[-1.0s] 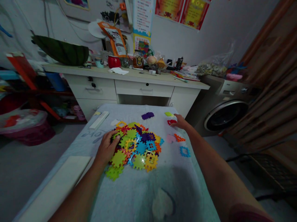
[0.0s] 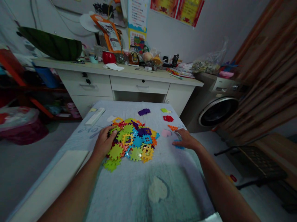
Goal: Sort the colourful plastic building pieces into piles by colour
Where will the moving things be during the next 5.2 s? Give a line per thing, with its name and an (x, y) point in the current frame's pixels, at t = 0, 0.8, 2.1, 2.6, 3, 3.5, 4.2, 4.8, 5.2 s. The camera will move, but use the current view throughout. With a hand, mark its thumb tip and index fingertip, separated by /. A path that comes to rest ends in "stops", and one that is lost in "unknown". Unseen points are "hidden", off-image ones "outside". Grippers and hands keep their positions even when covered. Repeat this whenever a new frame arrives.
yellow window square piece: (147, 152) (147, 152) (147, 152) (147, 154) (153, 151) (154, 150) (154, 150) (182, 151) (185, 156)
right hand: (174, 141)/(175, 131) (177, 151)/(176, 141) (155, 140)/(156, 136) (150, 154)/(152, 150) (155, 148)/(155, 144) (180, 148)/(181, 141) (161, 152)/(160, 141) (182, 157)/(178, 146) (185, 161)/(183, 151)

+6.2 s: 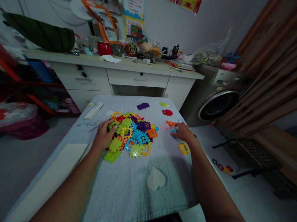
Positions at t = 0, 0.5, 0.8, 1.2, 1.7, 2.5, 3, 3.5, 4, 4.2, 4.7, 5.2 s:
blue window square piece: (144, 139) (144, 139) (144, 139) (144, 139) (143, 139) (178, 130) stops
orange square piece: (152, 133) (152, 133) (152, 133) (152, 133) (152, 133) (152, 133) (152, 133) (152, 133) (172, 118) (175, 119) stops
right hand: (172, 133)/(174, 127) (169, 122)/(171, 118) (172, 130)/(174, 125) (171, 132)/(173, 126) (146, 145)/(140, 137) (180, 127)/(180, 126) (173, 131)/(176, 124) (157, 136)/(152, 132) (175, 118)/(175, 116) (178, 118)/(179, 118) (180, 123)/(178, 121) (155, 130)/(152, 123)

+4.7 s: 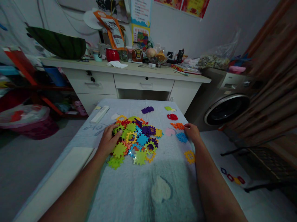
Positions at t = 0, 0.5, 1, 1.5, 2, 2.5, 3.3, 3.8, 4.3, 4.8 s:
yellow square piece: (159, 133) (159, 133) (161, 133) (185, 138) (191, 155) stops
purple window piece: (152, 130) (152, 130) (152, 130) (152, 130) (152, 130) (152, 130) (155, 129) (155, 116) (152, 112) (150, 109)
right hand: (186, 128)/(184, 127) (159, 136)/(157, 129) (164, 136)/(161, 134) (184, 134)/(184, 136) (193, 148)/(193, 148) (187, 158)/(188, 149) (156, 134)/(155, 127) (155, 120)/(156, 118) unknown

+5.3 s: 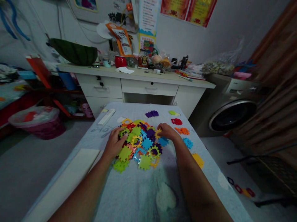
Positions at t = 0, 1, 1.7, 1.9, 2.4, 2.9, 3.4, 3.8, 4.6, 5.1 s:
yellow toothed piece: (158, 133) (182, 141) (190, 162) stops
blue solid square piece: (163, 141) (163, 141) (163, 141) (171, 143) (186, 139) (185, 141) stops
green gear ring piece: (155, 152) (155, 152) (155, 152) (155, 152) (155, 152) (155, 152) (155, 152) (167, 139) (174, 115) (172, 112)
right hand: (159, 135)/(158, 130) (183, 139)/(182, 137) (181, 152)/(179, 144) (171, 148)/(169, 137) (186, 143)/(181, 134) (173, 146)/(169, 138) (155, 159)/(152, 147) (166, 143)/(167, 134) (173, 117)/(175, 116) (174, 113)/(175, 113)

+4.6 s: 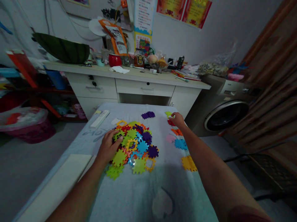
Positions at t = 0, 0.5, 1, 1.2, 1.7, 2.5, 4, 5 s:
purple solid square piece: (147, 137) (147, 137) (147, 137) (148, 136) (148, 135) (145, 113) stops
small purple open piece: hidden hidden hidden hidden (138, 129) (138, 129) (149, 120) (150, 115)
right hand: (170, 118)/(171, 117) (170, 114)/(171, 114) (154, 133)/(153, 132) (149, 142)/(148, 136) (150, 137)/(151, 134) (147, 115)/(147, 114) (152, 122)/(153, 122) (152, 121)/(151, 118)

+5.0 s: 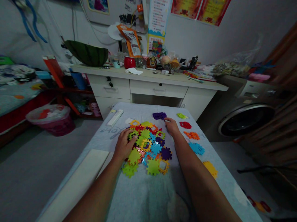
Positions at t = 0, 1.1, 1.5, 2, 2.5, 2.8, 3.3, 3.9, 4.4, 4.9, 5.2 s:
green solid square piece: (145, 134) (146, 131) (162, 122) (172, 118) (179, 115) stops
blue toothed piece: hidden hidden (150, 136) (150, 136) (150, 136) (150, 136) (150, 135) (166, 125) (189, 142) (201, 141) (197, 146)
right hand: (164, 122)/(163, 119) (151, 134)/(147, 128) (165, 124)/(164, 121) unknown

